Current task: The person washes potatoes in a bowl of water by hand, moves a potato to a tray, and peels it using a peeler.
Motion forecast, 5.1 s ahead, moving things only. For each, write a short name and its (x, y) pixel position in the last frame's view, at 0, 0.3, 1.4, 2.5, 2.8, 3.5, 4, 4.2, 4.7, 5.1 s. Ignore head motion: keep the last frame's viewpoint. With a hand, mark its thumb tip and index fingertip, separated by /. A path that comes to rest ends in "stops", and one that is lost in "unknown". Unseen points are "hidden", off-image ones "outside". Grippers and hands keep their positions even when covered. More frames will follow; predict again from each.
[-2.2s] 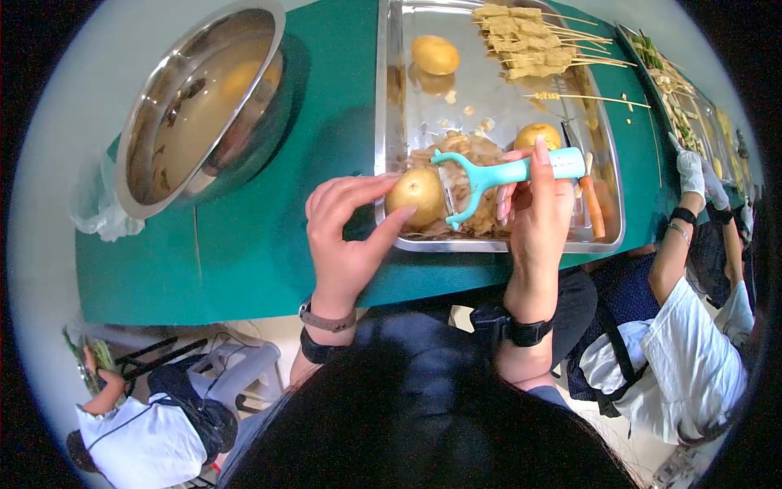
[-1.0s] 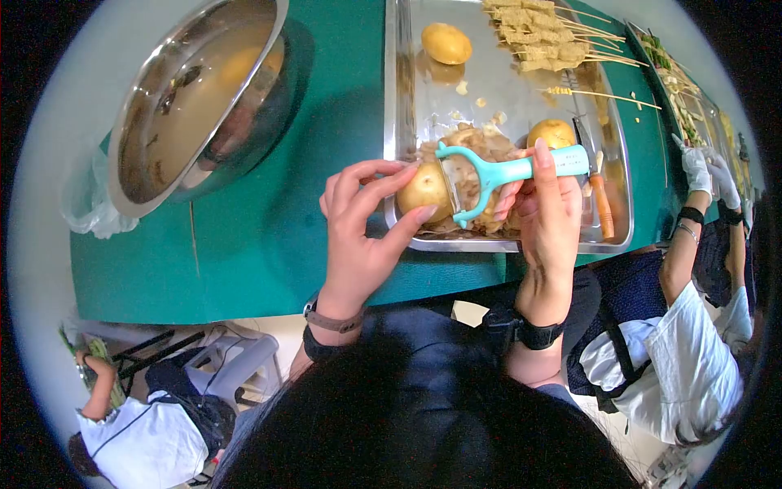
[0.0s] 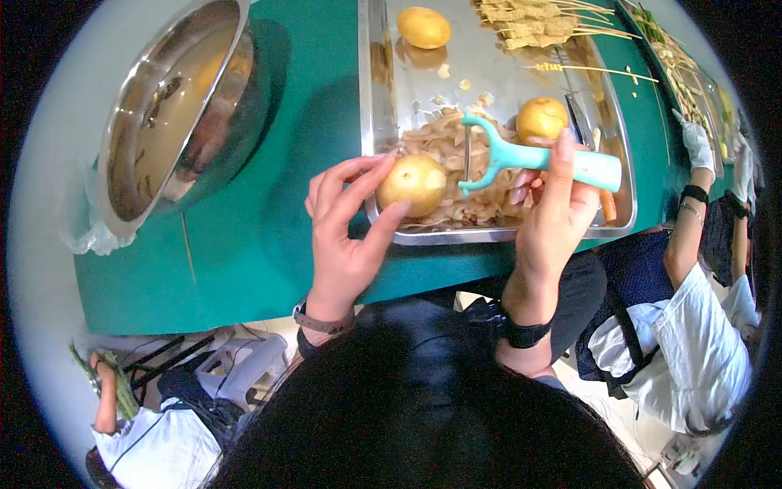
turquoise Y-shaped peeler: (533, 158) (536, 163) (490, 150) (570, 171) (573, 162) (518, 173) (526, 172) (520, 175) (516, 183) (515, 184)
left hand: (404, 208)/(390, 165) (406, 205)/(390, 164) (418, 214)/(400, 178) (411, 209)/(387, 182) stops
right hand: (559, 140)/(539, 147) (546, 144)/(535, 155) (534, 118)/(496, 133) (567, 156)/(563, 156) (580, 146)/(576, 155) (523, 151)/(524, 157) (533, 150)/(536, 159) (524, 155)/(529, 161) (520, 165)/(522, 168) (511, 163)/(517, 173)

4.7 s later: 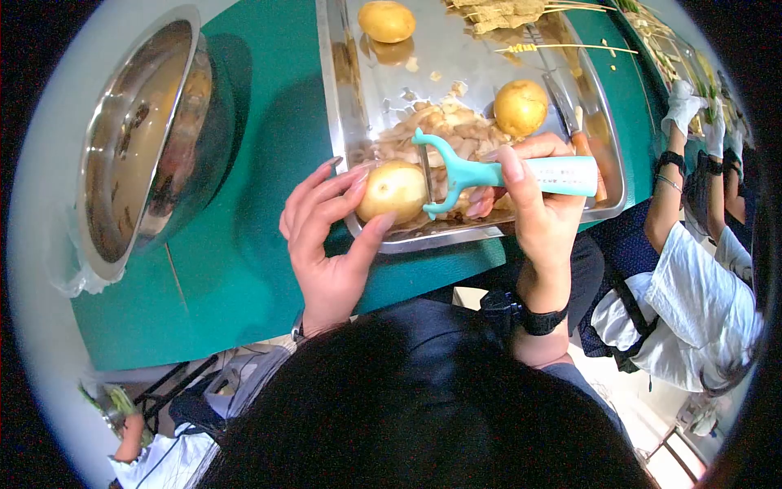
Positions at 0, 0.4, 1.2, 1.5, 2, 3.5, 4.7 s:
yellow potato: (392, 193) (392, 193) (395, 190) (397, 190) (395, 194) (398, 192) (414, 195)
turquoise Y-shaped peeler: (499, 175) (498, 177) (508, 171) (517, 153) (510, 159) (492, 145) (504, 145)
left hand: (389, 217)/(365, 192) (389, 217)/(365, 192) (386, 215)/(367, 183) (390, 210)/(367, 176) (388, 214)/(365, 178) (394, 214)/(370, 178) (404, 216)/(391, 179)
right hand: (501, 156)/(504, 159) (491, 155)/(499, 165) (504, 147)/(507, 165) (523, 132)/(522, 139) (545, 128)/(509, 142) (498, 118)/(482, 160) (551, 97)/(503, 125)

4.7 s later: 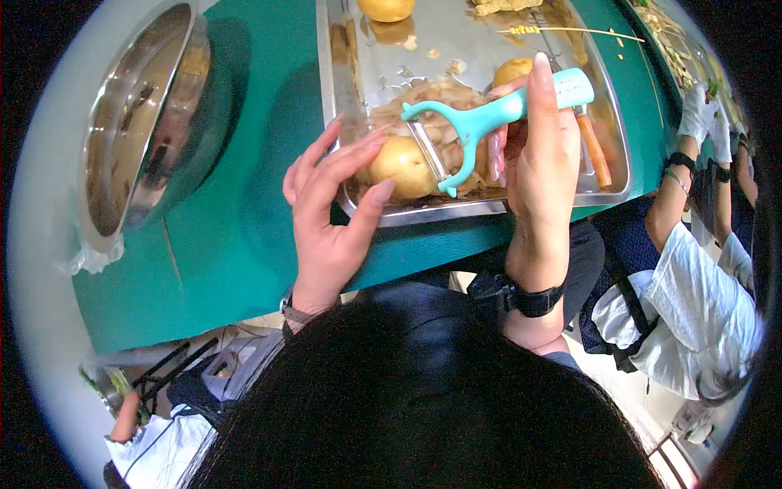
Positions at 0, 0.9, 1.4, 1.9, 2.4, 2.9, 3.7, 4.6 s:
yellow potato: (402, 167) (398, 169) (391, 170) (393, 167) (391, 164) (385, 167) stops
turquoise Y-shaped peeler: (495, 115) (494, 122) (519, 112) (500, 123) (491, 117) (520, 119) (487, 132) (532, 108)
left hand: (391, 189)/(378, 150) (400, 175)/(370, 157) (373, 172)/(358, 160) (374, 168)/(357, 146) (371, 165)/(359, 150) (360, 165)/(354, 134) (379, 173)/(367, 156) (359, 171)/(354, 156)
right hand: (543, 65)/(494, 96) (513, 78)/(491, 118) (541, 84)/(506, 103) (531, 79)/(497, 109) (488, 80)/(478, 106) (554, 83)/(521, 103) (502, 88)/(486, 123) (528, 90)/(524, 101)

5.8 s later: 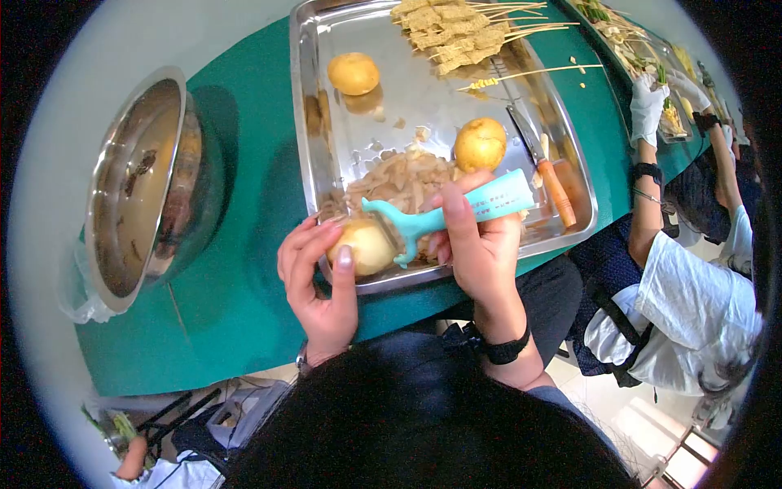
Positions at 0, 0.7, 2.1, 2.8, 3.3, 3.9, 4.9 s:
turquoise Y-shaped peeler: (442, 218) (427, 209) (413, 215) (438, 227) (427, 216) (444, 208) (426, 192)
left hand: (348, 249)/(341, 230) (335, 252)/(330, 220) (339, 249)/(329, 235) (340, 247)/(326, 236) (345, 247)/(329, 237) (328, 245)/(327, 217) (357, 248)/(345, 231)
right hand: (447, 190)/(443, 203) (409, 204)/(416, 208) (396, 211)/(404, 212) (435, 212)/(437, 212) (416, 207)/(421, 207) (460, 186)/(449, 194) (458, 139)/(428, 176)

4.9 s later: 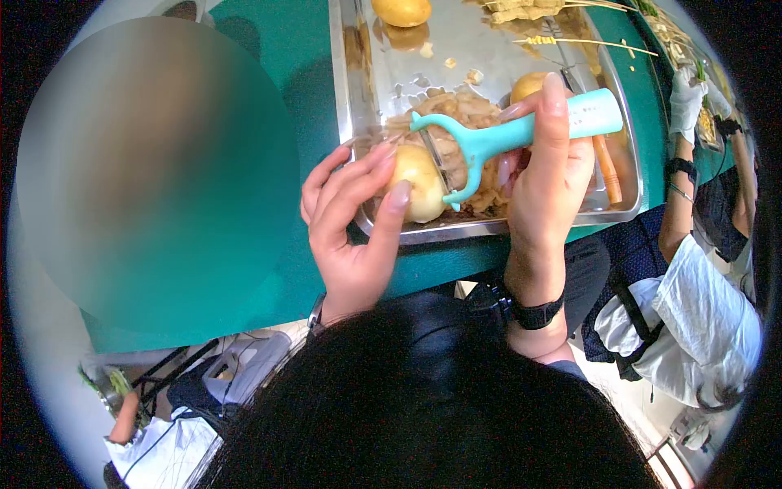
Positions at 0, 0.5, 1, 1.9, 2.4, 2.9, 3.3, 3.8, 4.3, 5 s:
turquoise Y-shaped peeler: (511, 136) (512, 139) (512, 135) (526, 146) (526, 143) (505, 148) (504, 155) (504, 155) (512, 143) (523, 156)
left hand: (404, 192)/(393, 169) (406, 193)/(398, 162) (409, 191)/(396, 164) (375, 186)/(375, 158) (389, 193)/(378, 172) (393, 193)/(381, 175) (399, 191)/(384, 175) (401, 191)/(383, 174) (392, 190)/(385, 175) (404, 192)/(393, 175)
right hand: (562, 83)/(511, 118) (563, 88)/(515, 123) (544, 94)/(504, 137) (525, 114)/(513, 130) (566, 108)/(524, 130) (524, 107)/(509, 131) (524, 115)/(515, 135) (523, 122)/(499, 140) (513, 121)/(501, 134) (584, 126)/(530, 139)

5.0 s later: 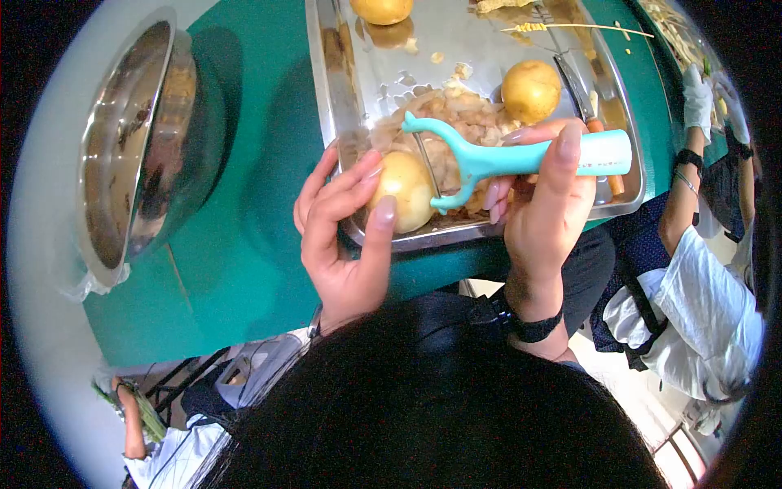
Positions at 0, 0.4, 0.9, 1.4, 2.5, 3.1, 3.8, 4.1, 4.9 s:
turquoise Y-shaped peeler: (511, 160) (509, 161) (492, 146) (513, 172) (488, 145) (519, 159) (493, 162) (490, 151) (496, 155)
left hand: (390, 203)/(376, 187) (392, 201)/(381, 188) (384, 202)/(371, 192) (370, 199)/(362, 170) (378, 203)/(368, 179) (364, 205)/(361, 181) (379, 200)/(367, 182) (379, 200)/(367, 182) (369, 198)/(349, 192)
right hand: (577, 125)/(519, 140) (546, 126)/(513, 141) (476, 125)/(475, 143) (540, 146)/(513, 151) (479, 122)/(478, 132) (527, 139)/(510, 148) (490, 140)/(483, 147) (482, 131)/(476, 140) (491, 131)/(484, 152)

